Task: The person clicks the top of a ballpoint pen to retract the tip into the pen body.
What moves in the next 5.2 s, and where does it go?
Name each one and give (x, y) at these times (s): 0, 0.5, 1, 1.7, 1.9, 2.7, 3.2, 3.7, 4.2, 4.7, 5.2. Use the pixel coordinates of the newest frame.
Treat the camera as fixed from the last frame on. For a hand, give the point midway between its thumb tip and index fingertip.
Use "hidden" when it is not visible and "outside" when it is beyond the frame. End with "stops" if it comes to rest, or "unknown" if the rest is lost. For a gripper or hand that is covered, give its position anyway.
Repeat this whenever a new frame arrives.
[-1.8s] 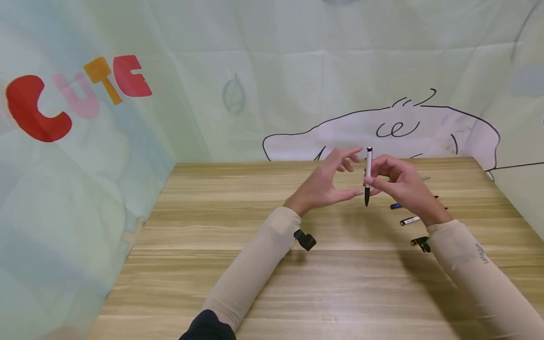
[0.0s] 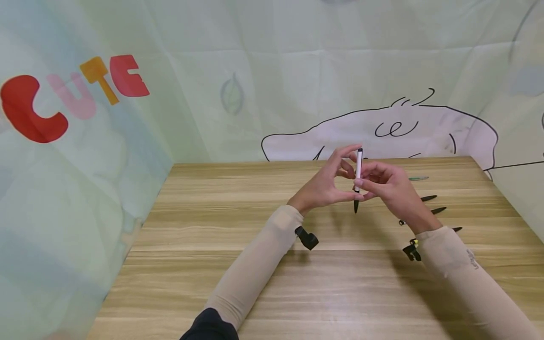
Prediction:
white pen with black grip: (358, 179) (357, 180) (357, 180) (356, 180) (357, 179) (360, 180) (364, 179) (371, 179) (382, 179) (391, 181) (400, 181)
left hand: (350, 172) (349, 171) (349, 171) (342, 167) (337, 167) (325, 172) (310, 187) (289, 192) (274, 196) (261, 198) (256, 199)
right hand: (344, 179) (343, 179) (342, 178) (343, 180) (343, 179) (345, 180) (348, 181) (357, 181) (367, 181) (375, 183) (385, 182)

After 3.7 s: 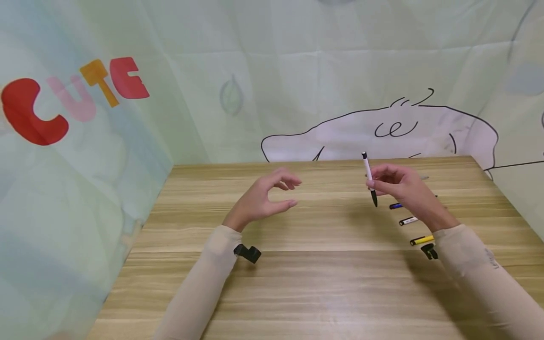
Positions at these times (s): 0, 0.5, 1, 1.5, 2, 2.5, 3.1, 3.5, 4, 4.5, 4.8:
white pen with black grip: (370, 179) (381, 180) (390, 182) (399, 181) (405, 185) (408, 190) (411, 191) (412, 191) (401, 191) stops
left hand: (289, 193) (273, 197) (261, 199) (256, 200) stops
right hand: (356, 181) (366, 182) (375, 183) (385, 182) (391, 186) (393, 191) (397, 193) (396, 192) (393, 191) (391, 192) (391, 198)

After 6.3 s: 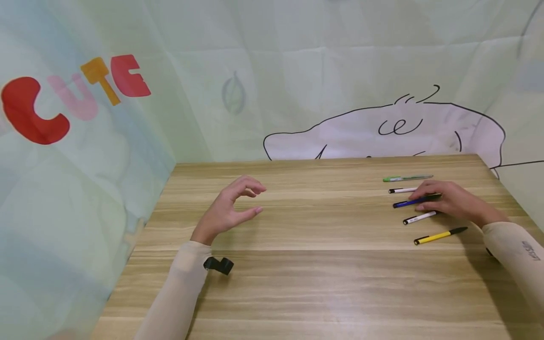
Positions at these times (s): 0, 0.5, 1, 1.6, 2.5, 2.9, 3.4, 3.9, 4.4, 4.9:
blue pen with black grip: (416, 200) (417, 202) (416, 202) (417, 198) (416, 188) (414, 185) (408, 184) (401, 181) (393, 179) (390, 177)
left hand: (254, 199) (254, 199) (254, 200) (255, 199) (258, 199) (259, 198) (262, 197) (267, 192) (285, 184) (303, 178)
right hand: (400, 204) (400, 203) (400, 203) (403, 198) (401, 189) (399, 186) (392, 183) (386, 182) (378, 181) (377, 178)

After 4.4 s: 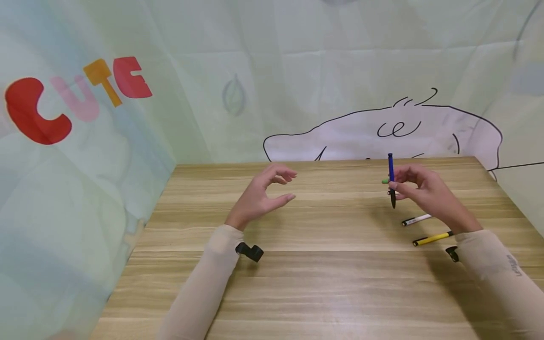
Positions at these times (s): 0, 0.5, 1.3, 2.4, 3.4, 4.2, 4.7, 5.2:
blue pen with black grip: (392, 180) (389, 178) (382, 177) (374, 176) (371, 177) (370, 178) (370, 176) (376, 177)
left hand: (285, 185) (303, 179) (330, 173) (354, 169) (362, 168) (361, 169) (354, 167) (330, 173)
right hand: (377, 182) (376, 180) (369, 179) (361, 177) (358, 176) (357, 176) (357, 178) (362, 178)

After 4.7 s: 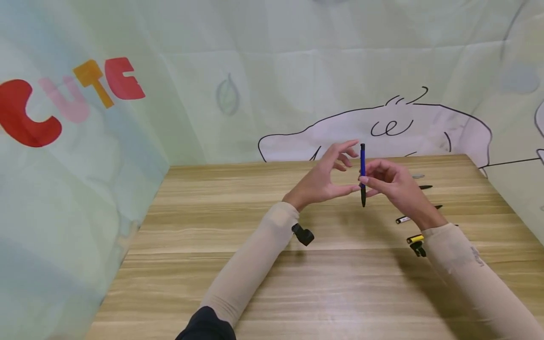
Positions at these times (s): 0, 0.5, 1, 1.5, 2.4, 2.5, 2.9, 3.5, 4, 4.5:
blue pen with black grip: (363, 175) (369, 175) (376, 177) (384, 180) (396, 182) (397, 184) (403, 186) (407, 190) (410, 191) (410, 196)
left hand: (347, 165) (323, 172) (296, 179) (274, 186) (253, 194) (251, 194) (249, 195) stops
right hand: (351, 177) (355, 177) (363, 178) (372, 182) (383, 183) (383, 183) (388, 186) (393, 190) (396, 192) (399, 198)

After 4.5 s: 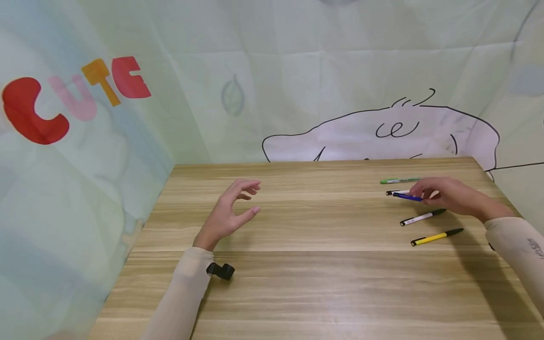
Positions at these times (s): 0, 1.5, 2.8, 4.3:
right hand: (403, 200) (401, 205) (403, 213) (408, 221)

